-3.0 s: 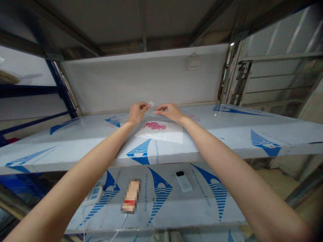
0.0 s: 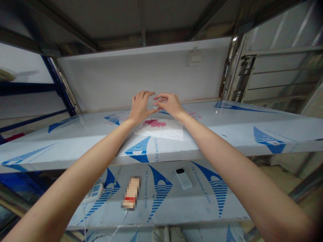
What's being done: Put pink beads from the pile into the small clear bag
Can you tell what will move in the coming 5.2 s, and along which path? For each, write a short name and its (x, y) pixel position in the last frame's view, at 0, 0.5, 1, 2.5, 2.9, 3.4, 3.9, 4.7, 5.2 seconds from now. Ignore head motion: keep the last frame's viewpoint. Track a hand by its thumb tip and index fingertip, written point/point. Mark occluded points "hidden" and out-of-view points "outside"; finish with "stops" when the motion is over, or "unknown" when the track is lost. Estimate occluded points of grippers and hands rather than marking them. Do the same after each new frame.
small clear zip bag: (153, 104) (149, 101) (146, 100) (149, 103) stops
left hand: (159, 109)/(155, 94) (152, 104)/(149, 93) (151, 104)/(148, 94) (154, 106)/(152, 98) (156, 106)/(155, 101) stops
right hand: (154, 104)/(153, 101) (156, 105)/(154, 101) (154, 121)/(154, 120) (157, 111)/(158, 111) (158, 98)/(157, 99) (158, 120)/(157, 120) (158, 107)/(158, 107) (156, 119)/(156, 119) (157, 119)/(156, 120)

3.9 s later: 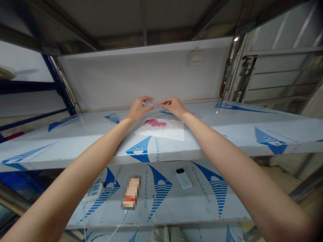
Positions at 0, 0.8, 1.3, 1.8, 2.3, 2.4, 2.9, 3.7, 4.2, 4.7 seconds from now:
right hand: (158, 107)/(159, 107) (157, 118)/(156, 118) (157, 119)/(156, 119) (156, 103)/(156, 103) (158, 114)/(157, 113) (158, 119)/(156, 119) (159, 121)/(157, 121) (160, 104)/(160, 107) (158, 115)/(158, 115) (159, 102)/(159, 102)

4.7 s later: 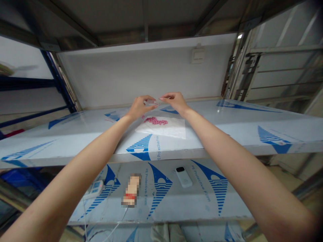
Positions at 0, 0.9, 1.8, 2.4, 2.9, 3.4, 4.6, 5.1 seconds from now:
small clear zip bag: (150, 105) (149, 105) (151, 107) (149, 106) (149, 106) (150, 107) (153, 100) (159, 105)
left hand: (157, 106)/(156, 102) (156, 106)/(155, 101) (158, 107)/(157, 103) (156, 106)/(155, 102) (156, 106)/(155, 103) (157, 107)/(157, 104) (161, 104)/(155, 88) (151, 94)/(151, 97)
right hand: (160, 99)/(160, 100) (160, 119)/(160, 120) (157, 102)/(157, 102) (160, 120)/(159, 120) (159, 119)/(158, 120) (157, 103)/(158, 103) (156, 100)/(156, 91) (159, 94)/(161, 89)

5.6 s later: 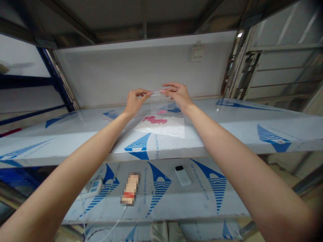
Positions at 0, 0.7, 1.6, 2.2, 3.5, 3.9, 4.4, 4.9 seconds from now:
small clear zip bag: (158, 103) (158, 104) (190, 90) (185, 110) (192, 112) stops
left hand: (152, 93)/(151, 96) (154, 95)/(154, 99) (141, 105)/(139, 104) (135, 112)/(135, 112) (153, 100)/(152, 103) (153, 99)/(153, 101) (160, 104)/(162, 90) (161, 106)/(160, 93)
right hand: (159, 91)/(161, 87) (155, 93)/(159, 92) (186, 80)/(183, 79) (166, 100)/(171, 104) (156, 100)/(155, 106) (158, 100)/(157, 107) (160, 98)/(160, 105) (157, 99)/(164, 103)

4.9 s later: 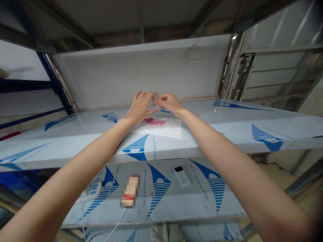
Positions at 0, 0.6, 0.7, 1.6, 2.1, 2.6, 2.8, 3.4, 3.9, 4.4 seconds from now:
small clear zip bag: (155, 102) (155, 102) (153, 100) (147, 101) stops
left hand: (159, 108)/(158, 95) (159, 107)/(157, 96) (156, 104)/(154, 93) (150, 102)/(147, 95) (152, 106)/(149, 99) stops
right hand: (155, 101)/(161, 105) (156, 99)/(159, 102) (157, 97)/(158, 101) (154, 118)/(153, 118) (155, 104)/(155, 105) (157, 103)/(156, 106) (154, 115)/(151, 115) (154, 117)/(152, 117) (155, 104)/(155, 104) (157, 102)/(155, 102)

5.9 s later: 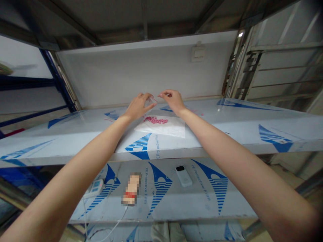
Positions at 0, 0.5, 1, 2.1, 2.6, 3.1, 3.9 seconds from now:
right hand: (159, 96)/(157, 98) (157, 114)/(156, 114) (160, 96)/(158, 99) (157, 99)/(156, 101) (154, 118)/(152, 118) (156, 103)/(156, 102) (153, 118)/(150, 119)

